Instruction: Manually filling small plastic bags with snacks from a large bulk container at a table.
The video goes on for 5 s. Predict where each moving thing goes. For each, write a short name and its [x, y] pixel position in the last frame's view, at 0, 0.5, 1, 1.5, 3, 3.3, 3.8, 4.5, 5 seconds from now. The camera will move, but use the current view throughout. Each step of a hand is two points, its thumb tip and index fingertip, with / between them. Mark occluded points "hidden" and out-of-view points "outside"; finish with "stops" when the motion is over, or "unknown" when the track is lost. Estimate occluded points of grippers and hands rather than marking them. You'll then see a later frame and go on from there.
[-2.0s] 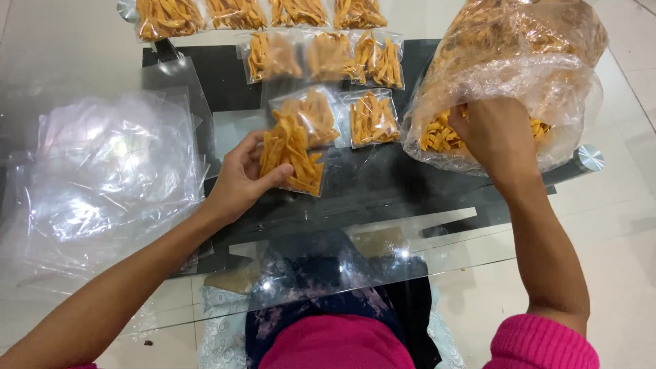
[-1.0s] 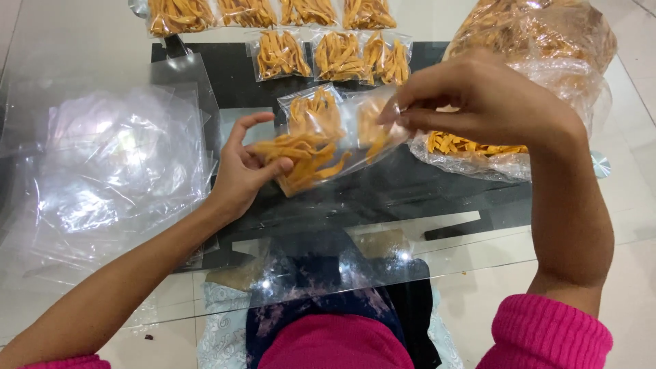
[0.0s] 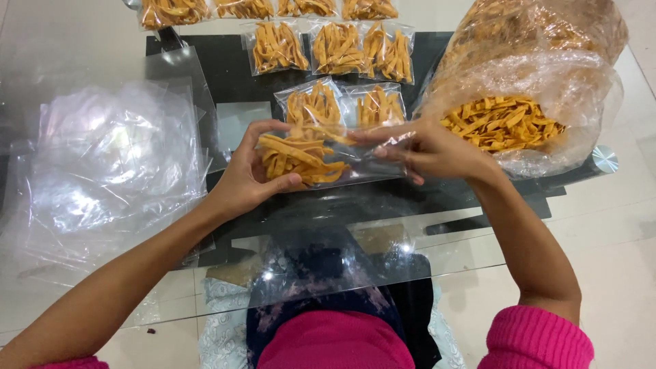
small clear bag of yellow snack strips: [310, 159] [302, 150] [307, 123] [311, 154] [305, 165] [309, 173] [287, 163] [293, 145] [301, 150]
left hand: [303, 182]/[289, 124] [294, 167]/[277, 115] [266, 146]/[263, 106] [304, 187]/[303, 139] [299, 169]/[293, 149] [297, 166]/[293, 147] [264, 139]/[273, 130] [289, 156]/[280, 119] [285, 158]/[282, 133]
right hand: [379, 152]/[350, 136] [376, 150]/[344, 123] [368, 88]/[369, 90] [336, 167]/[350, 155] [309, 163]/[307, 146] [307, 165]/[308, 157] [364, 133]/[363, 125] [442, 114]/[460, 118] [480, 124]/[487, 106]

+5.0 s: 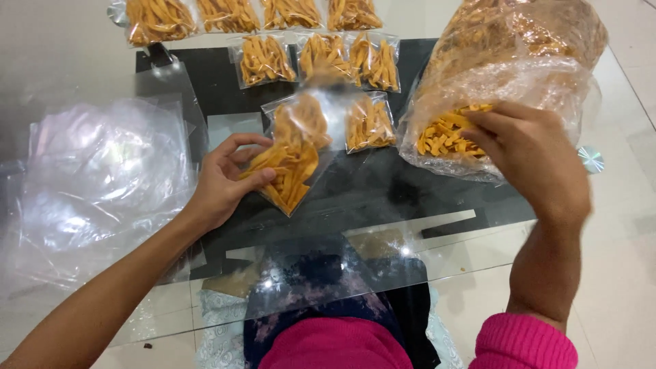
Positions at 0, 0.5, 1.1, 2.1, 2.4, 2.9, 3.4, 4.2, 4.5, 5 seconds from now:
small clear bag of yellow snack strips: [289, 164] [294, 185] [295, 195] [281, 166] [279, 161] [264, 147] [274, 151] [290, 174] [296, 193] [279, 158]
yellow snack strip: [474, 111] [358, 133] [347, 182] hidden hidden hidden hidden hidden hidden hidden
yellow snack strip: hidden hidden hidden hidden hidden hidden hidden [372, 107] [297, 166] hidden
left hand: [272, 172]/[269, 148] [278, 187]/[278, 158] [280, 196]/[283, 165] [259, 169]/[260, 141] [254, 165]/[256, 139] [235, 145]/[248, 151] [266, 167]/[256, 125] [277, 191]/[278, 152] [283, 206]/[286, 167] [268, 182]/[265, 140]
right hand: [463, 133]/[469, 115] [373, 137]/[371, 122] [367, 176]/[358, 169] [394, 130]/[355, 110] [440, 115]/[413, 96] [443, 133]/[443, 130] [450, 126]/[450, 130] [390, 112]/[395, 106] [364, 169]/[311, 164] [364, 129]/[345, 112]

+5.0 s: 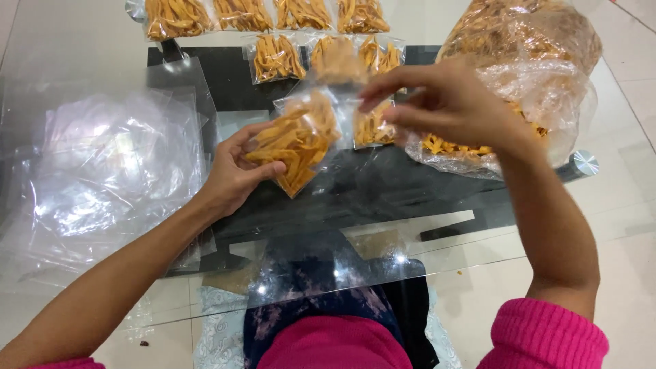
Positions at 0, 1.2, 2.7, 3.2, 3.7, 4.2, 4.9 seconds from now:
small clear bag of yellow snack strips: [294, 146] [314, 165] [298, 182] [311, 192] [308, 191] [305, 205] [306, 192]
left hand: [283, 167]/[280, 128] [301, 197]/[309, 160] [305, 187]/[295, 154] [299, 172]/[301, 150] [296, 167]/[297, 150] [304, 175]/[304, 164] [279, 150]/[264, 129]
right hand: [380, 114]/[363, 98] [337, 129]/[330, 130] [303, 180]/[302, 168] [315, 165]/[315, 150] [312, 161]/[310, 152] [307, 167]/[305, 162] [318, 151]/[311, 141]

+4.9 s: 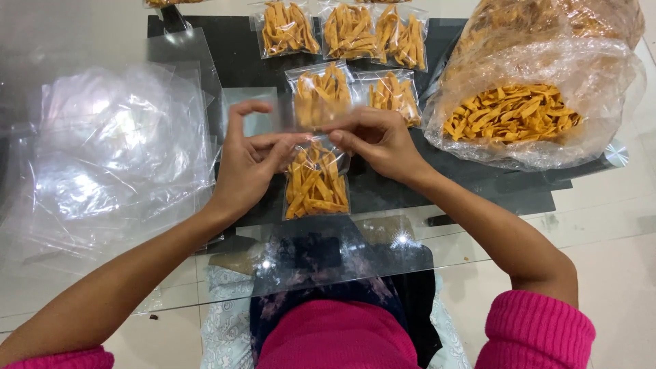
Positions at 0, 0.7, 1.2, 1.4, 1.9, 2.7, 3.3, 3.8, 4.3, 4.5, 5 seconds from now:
small clear bag of yellow snack strips: [316, 179] [323, 167] [320, 179] [309, 159] [252, 96] [227, 37] [229, 42] stops
empty clear plastic bag: hidden hidden hidden hidden hidden [224, 113] [213, 111] [228, 129] [262, 66] [307, 71] [403, 79]
left hand: [288, 135]/[272, 111] [296, 137]/[305, 121] [296, 134]/[287, 150] [287, 125]/[284, 120] [249, 84]/[232, 67] [224, 14]/[183, 30] [192, 130]/[172, 102] [226, 148]/[186, 125] [209, 92]/[216, 88] [256, 104]/[258, 112] [309, 142]/[324, 146]
right hand: [330, 136]/[323, 125] [338, 128]/[335, 115] [336, 134]/[325, 122] [319, 172]/[325, 95] [330, 154]/[324, 119] [322, 224]/[316, 219] [324, 226]/[319, 219] [326, 222]/[319, 216] [326, 220]/[319, 216] [336, 193]/[331, 184] [373, 124]/[383, 85]

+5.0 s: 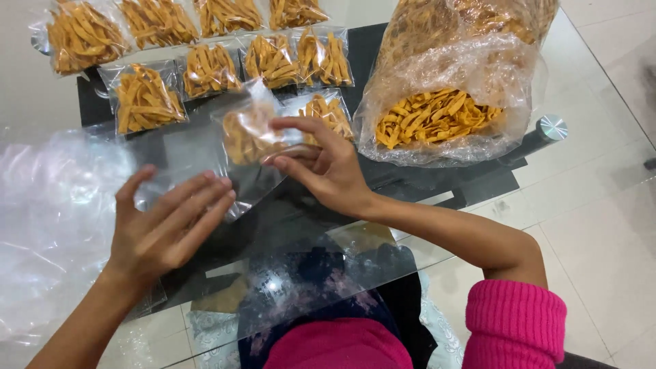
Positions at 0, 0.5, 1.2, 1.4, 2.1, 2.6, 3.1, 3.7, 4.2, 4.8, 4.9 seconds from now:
empty clear plastic bag: [220, 154] [250, 159] [246, 124] [231, 133] [272, 174] [116, 146] outside hidden hidden hidden hidden
left hand: [220, 193]/[232, 195] [181, 173]/[209, 147] [180, 173]/[173, 156] [152, 158]/[164, 139] [219, 227]/[241, 187] [114, 137]/[95, 135] [33, 151]/outside [52, 193]/[40, 197] [48, 180]/outside [7, 134]/outside outside
right hand: [277, 164]/[276, 125] [280, 157]/[278, 104] [325, 86]/[331, 53] [308, 103]/[308, 77] [328, 106]/[331, 94] [278, 142]/[266, 118] [263, 185]/[244, 152] [261, 176]/[257, 147] [259, 185]/[253, 158] stops

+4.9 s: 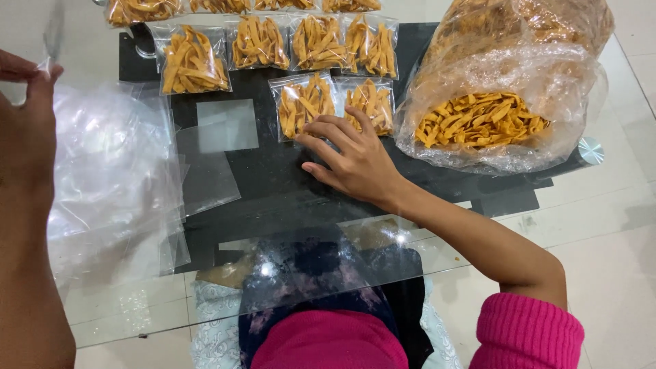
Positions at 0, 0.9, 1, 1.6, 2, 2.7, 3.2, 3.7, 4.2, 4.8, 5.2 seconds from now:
empty clear plastic bag: [51, 46] [136, 94] [100, 124] hidden hidden hidden hidden hidden hidden hidden hidden
empty clear plastic bag: hidden hidden hidden [118, 155] [118, 155] [113, 155] [102, 136] [259, 177] [295, 188] [306, 147] [318, 89]
empty clear plastic bag: hidden hidden hidden hidden hidden hidden [185, 167] [209, 158] [210, 157] [208, 163] [221, 164]
left hand: [50, 60]/[33, 72] [174, 95]/[164, 100] [118, 102]/[122, 100] [62, 103]/[24, 74] [43, 113]/[46, 108] [44, 117]/[22, 98] [33, 58]/[33, 54] [242, 150]/[259, 164] [270, 176]/[280, 172] [268, 168]/[219, 92] [224, 197]/[234, 150]
right hand: [301, 164]/[299, 137] [350, 99]/[349, 84] [345, 106]/[344, 91] [337, 115]/[334, 100] [335, 118]/[331, 103] [332, 119]/[330, 107] [331, 121]/[329, 107] [310, 173]/[314, 149] [295, 212]/[293, 190] [331, 148]/[339, 134] [365, 94]/[369, 88]

